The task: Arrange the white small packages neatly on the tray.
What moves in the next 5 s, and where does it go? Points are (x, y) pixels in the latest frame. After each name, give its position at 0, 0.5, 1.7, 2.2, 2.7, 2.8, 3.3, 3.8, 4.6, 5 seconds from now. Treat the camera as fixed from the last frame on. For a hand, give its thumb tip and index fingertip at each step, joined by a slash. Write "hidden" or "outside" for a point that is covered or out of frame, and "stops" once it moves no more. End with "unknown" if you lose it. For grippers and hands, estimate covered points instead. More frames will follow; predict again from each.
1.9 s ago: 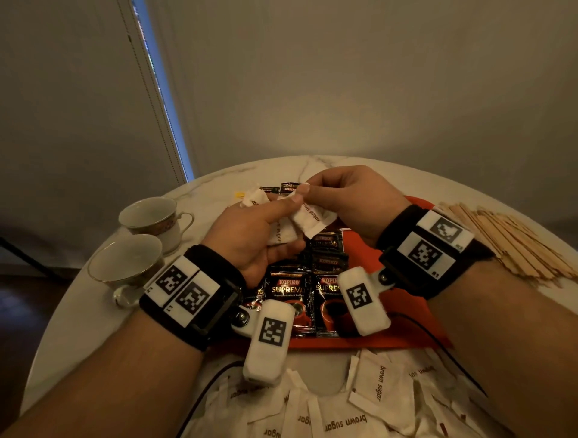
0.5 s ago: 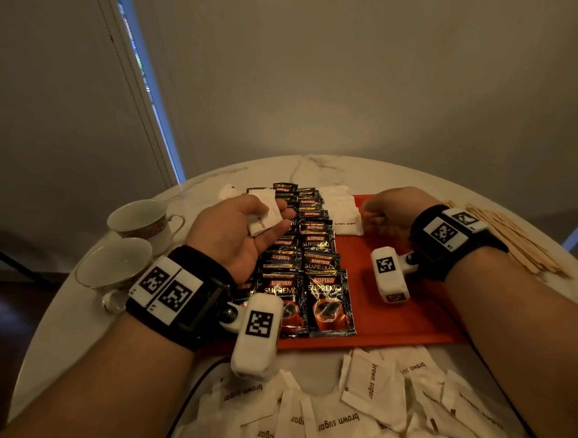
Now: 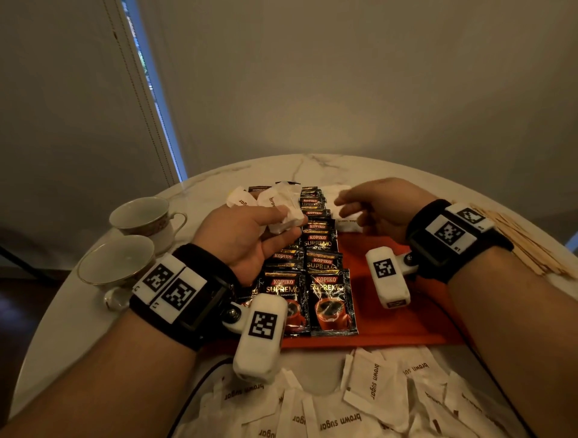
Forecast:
small bunch of white sugar packets: (271, 204) (269, 209) (268, 215) (269, 210) (271, 212) (272, 212) (256, 210) (254, 212) hidden hidden
white brown-sugar packet: hidden (310, 197) (295, 188) (354, 225) (346, 228) (346, 228) hidden hidden hidden hidden
white brown-sugar packet: hidden hidden hidden hidden hidden hidden (291, 210) (294, 195) (354, 231) (345, 234)
left hand: (287, 215)/(287, 211) (276, 213)/(277, 200) (284, 196)/(279, 191) (272, 210)/(277, 196) (275, 207)/(281, 198) (275, 206)/(283, 200) (282, 196)/(281, 199) (279, 191)/(281, 193) (272, 202)/(275, 195) (270, 205)/(273, 196)
right hand: (340, 195)/(337, 205) (307, 187)/(312, 189) (311, 182)/(309, 180) (365, 222)/(363, 219) (355, 206)/(355, 211) (347, 211)/(346, 221) (310, 200)/(312, 206) (305, 193)/(307, 189) (368, 227)/(359, 222) (347, 220)/(348, 229)

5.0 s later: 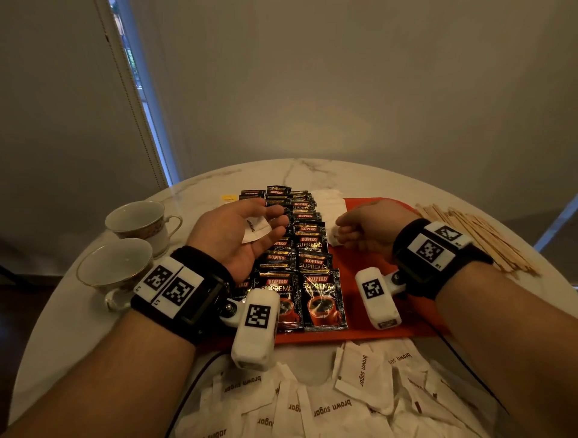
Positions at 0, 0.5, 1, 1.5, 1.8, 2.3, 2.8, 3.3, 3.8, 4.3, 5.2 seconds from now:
white brown-sugar packet: (256, 228) (254, 224) (248, 221) (281, 215) (286, 211) (303, 212) (301, 208) (351, 224) (347, 242) stops
left hand: (265, 210)/(267, 201) (258, 217)/(265, 200) (249, 217)/(257, 203) (276, 195)/(282, 198) (276, 198)/(279, 190) (293, 222)/(288, 211) (295, 224)/(296, 200) (276, 216)/(271, 193) (272, 215)/(268, 193) (271, 215)/(265, 193) (265, 215)/(260, 196)
right hand: (337, 224)/(337, 232) (343, 210)/(326, 225) (344, 201)/(334, 219) (288, 220)/(292, 222) (290, 225)/(290, 219) (311, 201)/(308, 211) (313, 211)/(310, 206) (360, 233)/(361, 232) (353, 243)/(363, 243) (357, 213)/(351, 217) (356, 166)/(353, 185)

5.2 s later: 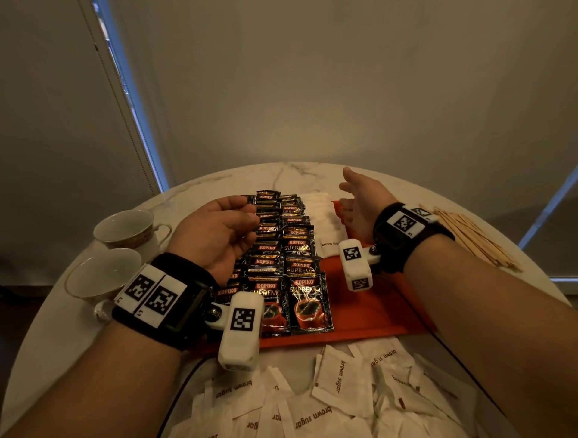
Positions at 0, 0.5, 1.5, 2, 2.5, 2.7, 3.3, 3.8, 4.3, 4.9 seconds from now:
large bunch of white sugar packets: hidden hidden (274, 393) (235, 342) (282, 271) (281, 234) (278, 240) (268, 237) (252, 227) (253, 229)
white brown-sugar packet: hidden hidden hidden hidden hidden hidden (297, 203) (302, 226) (334, 235) (337, 254)
left hand: (253, 221)/(247, 202) (262, 240)/(263, 232) (249, 437)/(247, 405) (199, 343)/(219, 321) (299, 240)/(302, 246) (290, 211)/(295, 219) (296, 243)/(300, 221) (293, 210)/(282, 211) (275, 224)/(256, 202) (273, 224)/(257, 206)
right hand: (341, 170)/(339, 188) (267, 254)/(269, 235) (300, 416)/(279, 361) (283, 384)/(266, 337) (272, 296)/(270, 270) (286, 223)/(281, 211) (301, 205)/(300, 210) (306, 217)/(306, 217) (348, 234)/(346, 229) (351, 247)/(352, 249)

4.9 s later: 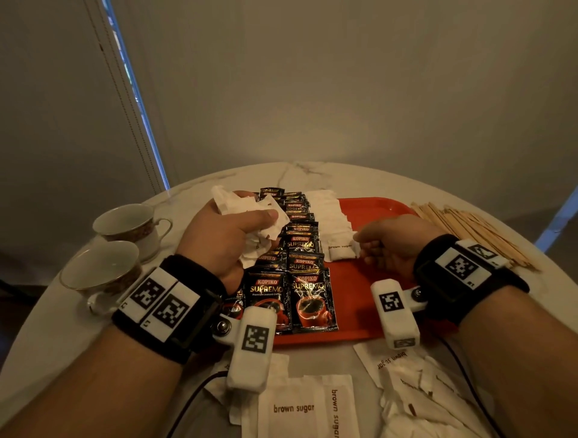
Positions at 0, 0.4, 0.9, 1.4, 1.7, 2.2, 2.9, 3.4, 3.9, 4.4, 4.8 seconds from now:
large bunch of white sugar packets: (254, 221) (254, 222) (278, 231) (261, 225) (270, 228) (267, 225) (262, 225) (273, 234) (268, 231) (264, 228) (269, 228)
white brown-sugar packet: hidden hidden hidden (317, 222) (316, 236) (306, 227) (342, 254) (345, 261) stops
white brown-sugar packet: hidden hidden hidden hidden hidden hidden hidden hidden (322, 221) (304, 213) (325, 232)
left hand: (274, 215)/(258, 197) (275, 214)/(259, 198) (293, 245)/(296, 209) (280, 219)/(273, 202) (307, 219)/(288, 200) (302, 224)/(282, 200) (286, 221)/(273, 202) (284, 229)/(284, 209) (283, 235)/(284, 208) (295, 227)/(277, 209) (299, 227)/(283, 209)
right hand: (356, 242)/(357, 244) (357, 230)/(358, 231) (303, 230)/(315, 231) (323, 216)/(317, 204) (308, 224)/(305, 199) (312, 223)/(309, 210) (352, 243)/(345, 241) (333, 225)/(329, 228) (323, 206)/(324, 209) (314, 213)/(319, 207) (313, 222)/(312, 221)

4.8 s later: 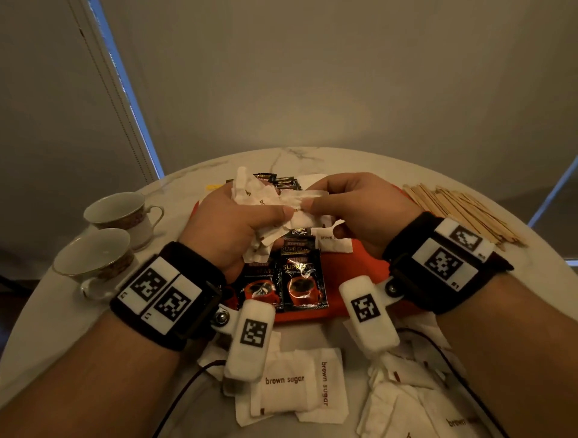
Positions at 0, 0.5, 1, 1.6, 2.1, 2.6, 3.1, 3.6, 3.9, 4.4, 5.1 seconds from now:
large bunch of white sugar packets: (260, 212) (253, 210) (254, 213) (292, 254) (274, 228) (274, 224) (262, 208) (268, 219) (260, 215) stops
white brown-sugar packet: (305, 208) (341, 241) (336, 248) (336, 248) (336, 248) (336, 248) (336, 248) (336, 248) hidden hidden hidden
white brown-sugar packet: hidden hidden hidden hidden (311, 192) (310, 211) (295, 205) (312, 208) (344, 243) (338, 253) (338, 253)
left hand: (289, 210)/(274, 193) (283, 206)/(269, 193) (282, 206)/(271, 196) (318, 264)/(326, 231) (304, 217)/(297, 211) (308, 224)/(293, 203) (285, 205)/(272, 188) (295, 215)/(284, 199) (287, 211)/(276, 195) (284, 206)/(272, 191) (290, 202)/(280, 195)
right hand: (303, 205)/(302, 203) (345, 231)/(347, 234) (335, 217)/(332, 217) (280, 206)/(287, 202) (316, 168)/(321, 178) (302, 192)/(302, 191) (298, 213)/(295, 202) (322, 207)/(315, 202) (345, 230)/(339, 231) (336, 213)/(327, 216) (299, 209)/(306, 208)

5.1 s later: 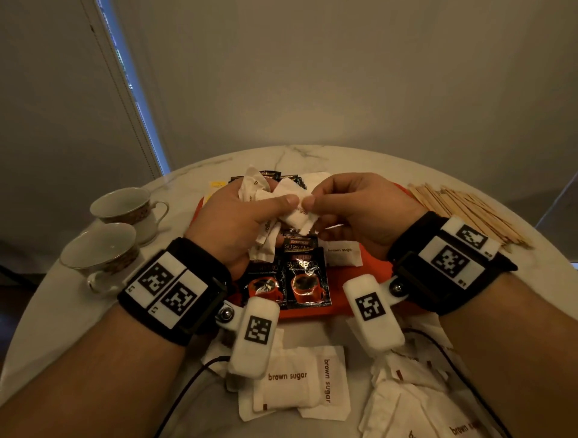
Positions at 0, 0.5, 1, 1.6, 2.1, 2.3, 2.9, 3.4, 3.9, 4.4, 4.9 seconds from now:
large bunch of white sugar packets: (262, 212) (266, 210) (260, 211) (259, 211) (273, 223) (283, 213) (264, 204) (268, 211) (264, 210) (261, 211) (259, 213)
white brown-sugar packet: (296, 205) (307, 203) (352, 251) (347, 263) (347, 263) (347, 263) (347, 263) (347, 263) (347, 263) hidden hidden
white brown-sugar packet: hidden hidden hidden hidden hidden hidden (314, 199) (310, 198) (344, 246) (350, 265) (349, 269)
left hand: (294, 199)/(283, 191) (307, 208)/(292, 191) (292, 205)/(282, 190) (290, 205)/(280, 189) (275, 223)/(286, 197) (285, 221)/(290, 183) (265, 212)/(267, 178) (303, 205)/(289, 193) (300, 214)/(291, 199) (295, 208)/(287, 194) (293, 206)/(285, 194)
right hand: (303, 205)/(309, 205) (310, 197)/(308, 196) (350, 238)/(351, 236) (351, 239)/(338, 234) (326, 216)/(323, 221) (304, 219)/(310, 228) (315, 214)/(313, 208) (308, 205)/(309, 206) (347, 232)/(336, 232) (346, 246)/(337, 250) (339, 229)/(340, 240)

